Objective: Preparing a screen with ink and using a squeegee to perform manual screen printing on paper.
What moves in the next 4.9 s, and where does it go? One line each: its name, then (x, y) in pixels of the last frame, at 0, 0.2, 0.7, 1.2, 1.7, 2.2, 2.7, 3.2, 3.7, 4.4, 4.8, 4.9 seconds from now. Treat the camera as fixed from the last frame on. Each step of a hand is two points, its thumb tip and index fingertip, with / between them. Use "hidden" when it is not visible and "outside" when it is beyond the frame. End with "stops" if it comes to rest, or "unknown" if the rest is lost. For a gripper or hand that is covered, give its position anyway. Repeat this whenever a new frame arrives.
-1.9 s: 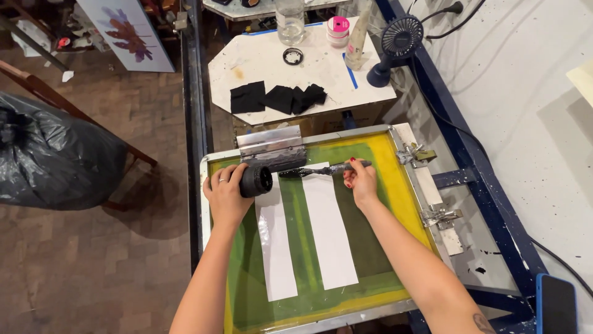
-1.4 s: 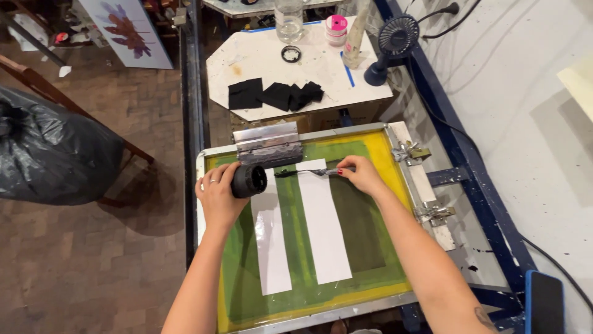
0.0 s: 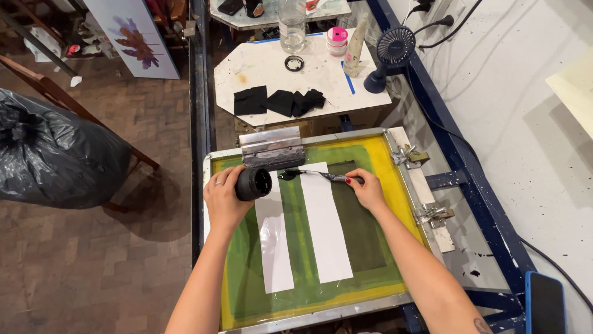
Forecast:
black ink jar: (253, 184) (253, 184) (252, 186) (264, 189) (274, 193) (277, 192) (276, 194) (285, 202) (278, 201) (273, 196) (269, 188) (261, 179)
ink-stained spatula: (324, 175) (325, 176) (326, 176) (315, 185) (318, 190) (335, 189) (337, 191) (329, 197) (337, 186) (330, 185) (330, 177) (329, 169)
left hand: (250, 203)/(244, 169) (251, 203)/(244, 170) (251, 205)/(243, 172) (265, 207)/(257, 174) (282, 213)/(271, 178) (285, 213)/(275, 178) (285, 216)/(273, 181) (288, 223)/(284, 186) (282, 222)/(277, 186) (284, 218)/(271, 181) (283, 212)/(268, 179) (279, 202)/(263, 172)
right hand: (347, 180)/(347, 175) (348, 181)/(347, 176) (351, 179)/(349, 175) (337, 185)/(335, 184) (348, 190)/(343, 193) (371, 188)/(365, 193) (381, 189)/(375, 193) (358, 183)/(356, 183) (373, 167)/(371, 170) (371, 180)/(363, 181) (377, 174)/(369, 176) (381, 165)/(373, 166)

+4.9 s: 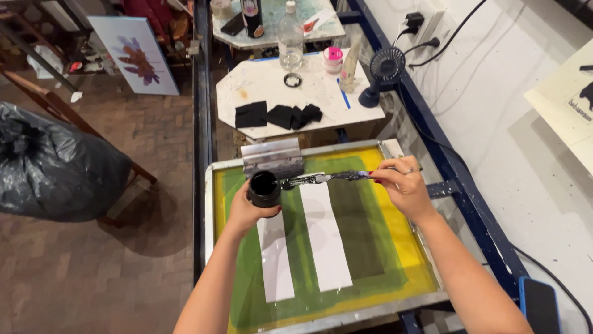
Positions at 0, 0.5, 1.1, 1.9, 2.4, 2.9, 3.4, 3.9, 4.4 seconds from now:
black ink jar: (263, 188) (249, 102) (257, 73) stops
ink-stained spatula: (330, 177) (319, 93) (306, 86) (312, 87) stops
metal squeegee: (272, 158) (272, 158) (272, 158) (273, 161) (279, 160) (285, 163) (295, 220) (307, 263) (285, 175)
green and yellow printing screen with metal frame: (318, 238) (318, 238) (318, 238) (318, 238) (318, 238) (314, 231) (309, 226) (314, 231) (318, 231)
left hand: (281, 211)/(265, 181) (268, 111)/(246, 94) (269, 83)/(252, 66) unknown
right hand: (379, 173)/(372, 174) (337, 111)/(340, 108) (326, 98)/(324, 94) (278, 162)/(273, 144) (289, 166)/(274, 146) (295, 167)/(297, 158) (303, 222)/(302, 213) (320, 265)/(316, 254) (295, 175)/(291, 170)

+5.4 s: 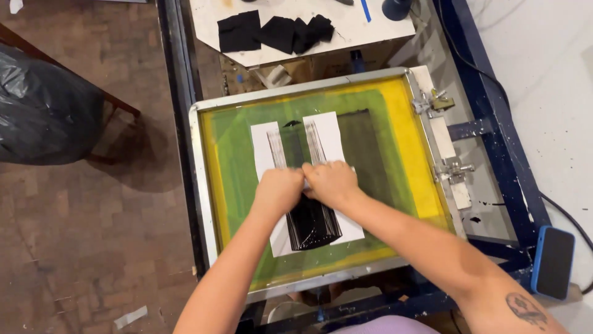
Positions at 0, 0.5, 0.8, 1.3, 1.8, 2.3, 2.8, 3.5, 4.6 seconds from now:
metal squeegee: (306, 184) (319, 238) (299, 155) (293, 142) (318, 224) (312, 186) (299, 127) (323, 231) (326, 225)
left hand: (295, 182)/(296, 184) (305, 238)/(307, 242) (286, 154)/(288, 158) (284, 148)/(284, 138) (303, 227)/(305, 228) (299, 184)/(302, 187) (289, 131)/(291, 125) (308, 231)/(312, 234) (287, 297)/(277, 274)
right hand: (310, 194)/(310, 173) (323, 250)/(324, 233) (300, 165)/(303, 148) (297, 150)/(297, 130) (319, 227)/(326, 220) (314, 195)/(317, 179) (304, 135)/(305, 117) (326, 240)/(327, 225) (324, 239)/(330, 216)

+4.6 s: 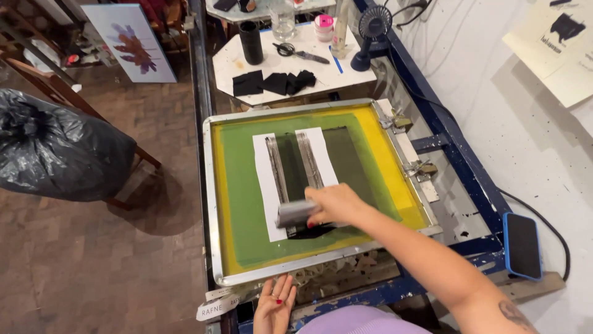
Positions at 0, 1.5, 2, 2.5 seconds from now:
metal squeegee: (309, 212) (291, 131) (304, 129) (308, 116)
right hand: (308, 225)/(313, 206) (289, 134)/(295, 123) (293, 129)/(303, 128) (316, 116)/(310, 98)

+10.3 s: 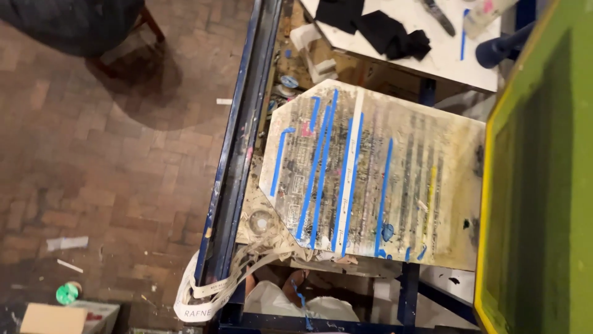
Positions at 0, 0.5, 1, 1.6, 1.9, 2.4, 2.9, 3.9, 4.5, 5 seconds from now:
white printed ribbon strip: (348, 172) (348, 172) (352, 165) (363, 182) (367, 180) (351, 181) (348, 177) (345, 177) (350, 170) (356, 159)

